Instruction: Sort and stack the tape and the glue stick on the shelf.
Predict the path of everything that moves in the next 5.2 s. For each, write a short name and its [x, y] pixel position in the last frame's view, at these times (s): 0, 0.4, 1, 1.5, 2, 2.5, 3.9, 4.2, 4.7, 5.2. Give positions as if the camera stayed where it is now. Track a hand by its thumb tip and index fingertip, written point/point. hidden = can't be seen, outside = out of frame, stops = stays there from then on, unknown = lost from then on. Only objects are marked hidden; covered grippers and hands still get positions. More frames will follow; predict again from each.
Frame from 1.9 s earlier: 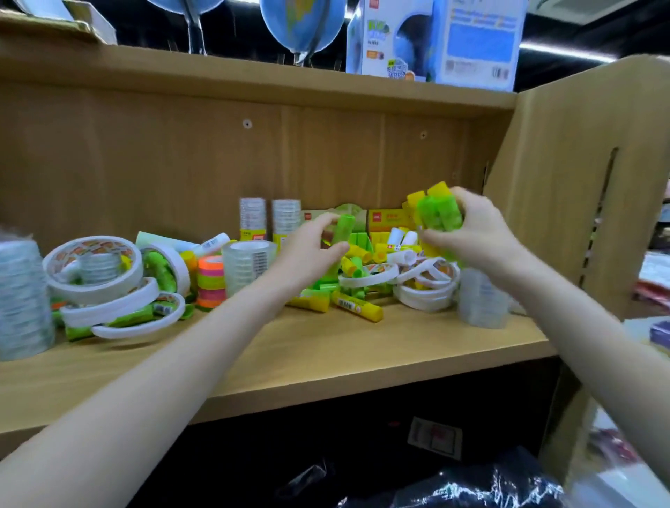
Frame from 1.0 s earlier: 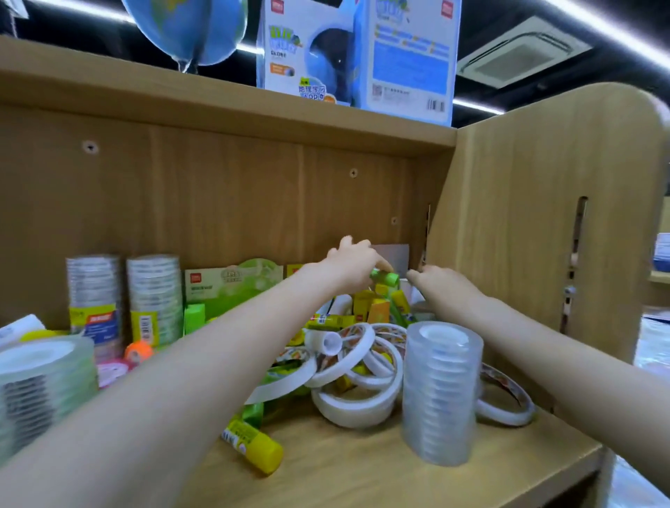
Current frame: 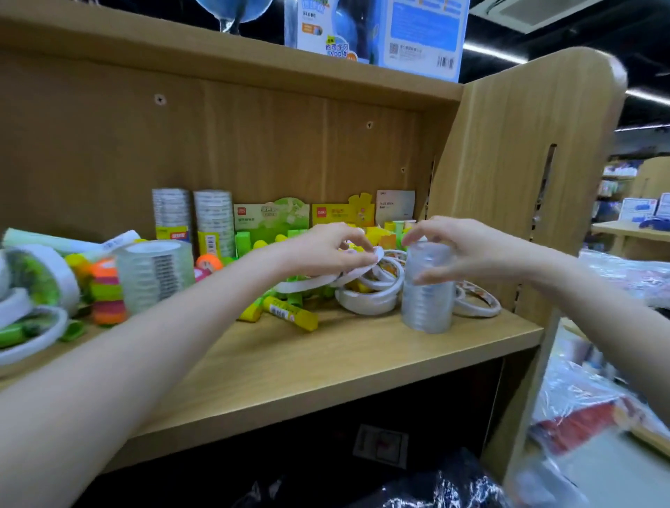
bunch of thin white tape rolls: [372, 283] [374, 280] [354, 247] [345, 263] [328, 256] [309, 244] [345, 266] stops
handful of yellow and green glue sticks: [290, 313] [290, 313] [290, 313] [290, 313] [290, 313] [310, 312] [406, 205] [410, 244] hidden hidden
left hand: [377, 259]/[373, 252] [352, 302]/[349, 289] [341, 250]/[346, 244] [335, 285]/[331, 275] [325, 269]/[326, 261] [297, 267]/[296, 264] [381, 260]/[353, 229] [376, 258]/[355, 238] [371, 251]/[361, 225] [348, 302]/[344, 243]
right hand: [405, 279]/[396, 251] [402, 293]/[384, 254] [382, 322]/[371, 268] [330, 316]/[348, 259] [285, 337]/[304, 292] [309, 318]/[317, 303] [396, 218]/[402, 220] [397, 235]/[406, 228] [406, 204]/[404, 211] [396, 261]/[391, 258]

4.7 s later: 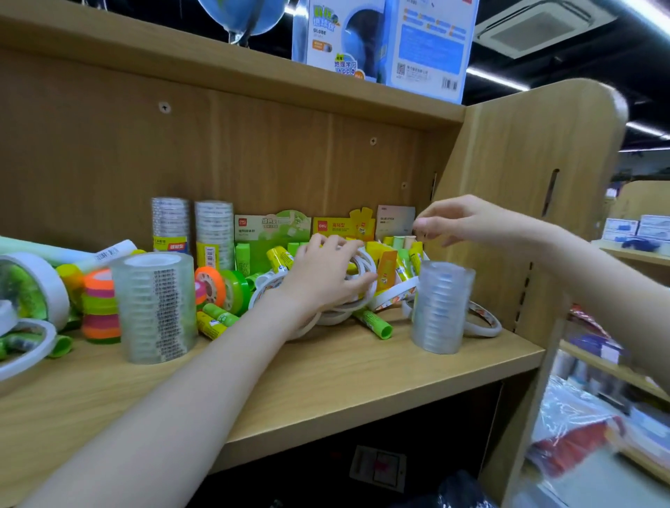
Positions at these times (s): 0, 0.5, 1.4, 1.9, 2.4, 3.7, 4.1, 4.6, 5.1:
bunch of thin white tape rolls: [345, 285] [348, 283] [345, 283] [353, 252] [128, 168] hidden hidden hidden hidden
thin white tape roll: hidden hidden [295, 300] [291, 300] outside outside outside outside outside
left hand: [374, 269]/[364, 241] [351, 321]/[348, 260] [310, 335]/[291, 250] [307, 336]/[291, 249] [30, 247]/outside unknown
right hand: [412, 223]/[408, 230] [400, 280]/[395, 276] [343, 274]/[355, 251] [374, 225]/[373, 225] [167, 145]/[170, 156] outside outside outside outside

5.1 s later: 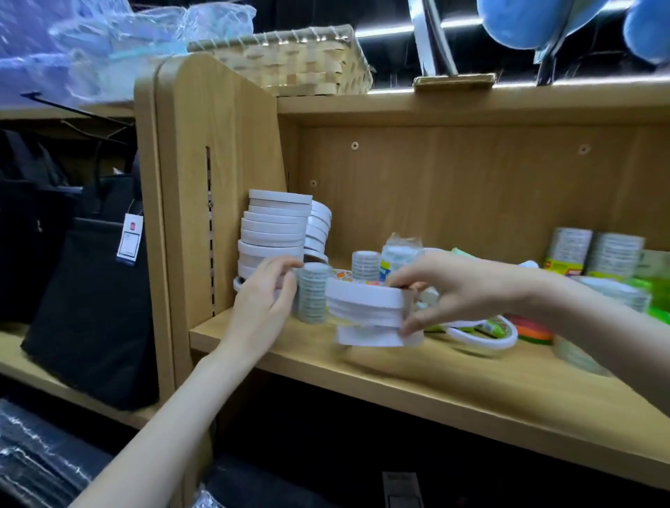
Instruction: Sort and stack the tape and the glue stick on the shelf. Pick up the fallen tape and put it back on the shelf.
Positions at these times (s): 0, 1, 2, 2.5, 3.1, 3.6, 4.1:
short stack of wide white tape rolls: [372, 307] [338, 261] stops
left hand: [290, 271]/[304, 263] [364, 383]/[361, 352] outside outside unknown
right hand: [393, 333]/[395, 320] [333, 255]/[324, 248] outside outside outside unknown

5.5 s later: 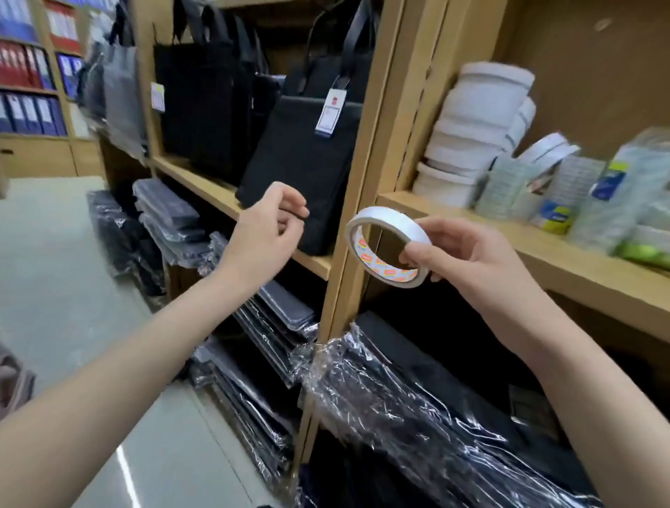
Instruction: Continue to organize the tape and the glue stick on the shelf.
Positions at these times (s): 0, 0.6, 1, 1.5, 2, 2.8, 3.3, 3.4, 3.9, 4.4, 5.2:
white tape roll with orange-printed core: [388, 247] [567, 93] [542, 148] [551, 134] [559, 142] stops
left hand: [293, 218]/[304, 206] [498, 151]/[499, 120] [504, 191]/[509, 154] [508, 186]/[508, 155] [504, 188]/[512, 148] [581, 202]/[586, 145] [597, 241]/[554, 214] [588, 236]/[549, 205] [591, 210]/[573, 164] outside [660, 278]/[656, 274]
right hand: [403, 252]/[392, 237] [579, 94]/[562, 90] [563, 180]/[556, 166] [546, 156]/[558, 150] [565, 148]/[576, 148] outside outside outside outside outside outside

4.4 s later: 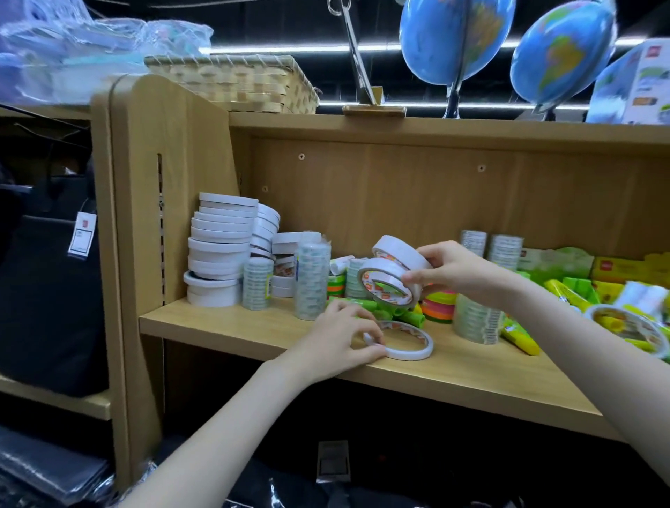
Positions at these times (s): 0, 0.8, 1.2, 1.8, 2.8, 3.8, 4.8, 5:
wide white tape roll: [403, 259] [385, 271] [402, 238] [428, 225] [443, 289] [258, 293] stops
medium white tape roll: [387, 283] [381, 288] [390, 248] [411, 232] [436, 306] [255, 312] stops
white tape roll: hidden hidden [377, 268] [388, 237] [431, 318] [253, 324] stops
green glue stick: hidden hidden [369, 301] [364, 319] [327, 287] [223, 291] [358, 312] [362, 312]
handful of green and white glue sticks: hidden hidden hidden hidden hidden hidden [405, 317] [418, 325]
left hand: [392, 349]/[385, 341] [354, 333]/[354, 328] [362, 336]/[348, 327] [357, 329]/[377, 312] [328, 291]/[319, 275] [229, 301]/[217, 281] [362, 312]/[349, 303] [364, 310]/[351, 298]
right hand: [397, 280]/[402, 281] [385, 309]/[393, 294] [388, 273]/[398, 263] [402, 240]/[405, 235] [448, 327]/[465, 318] [317, 294]/[315, 283] [394, 332]/[394, 318] [410, 338]/[420, 321]

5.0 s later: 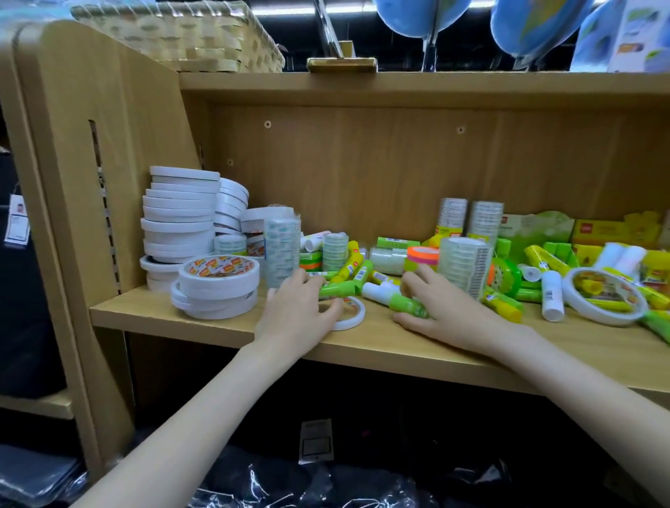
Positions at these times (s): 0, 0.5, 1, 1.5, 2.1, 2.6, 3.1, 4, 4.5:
green glue stick: [338, 289] [346, 283] [504, 276] [526, 277] [537, 297] hidden hidden [522, 316] [547, 296]
handful of green and white glue sticks: [396, 300] [414, 299] [657, 266] [533, 240] [581, 229] [580, 256] [569, 253] stops
white glue stick: [552, 295] [552, 295] [552, 295] [552, 295] [552, 295] [552, 295] [552, 295] [578, 296] [556, 254]
left hand: [339, 288]/[326, 275] [346, 281]/[334, 274] [507, 276]/[494, 278] [530, 279]/[525, 259] [523, 297]/[538, 276] [529, 301]/[564, 289] [525, 305]/[557, 292] [517, 285]/[531, 265] [543, 287]/[553, 267]
right hand: [388, 313]/[399, 295] [421, 323]/[425, 302] [592, 288]/[591, 275] [526, 259]/[517, 233] [557, 223]/[560, 235] [604, 252]/[598, 248] [623, 248]/[603, 246] [587, 301]/[576, 288] [602, 238]/[576, 239]

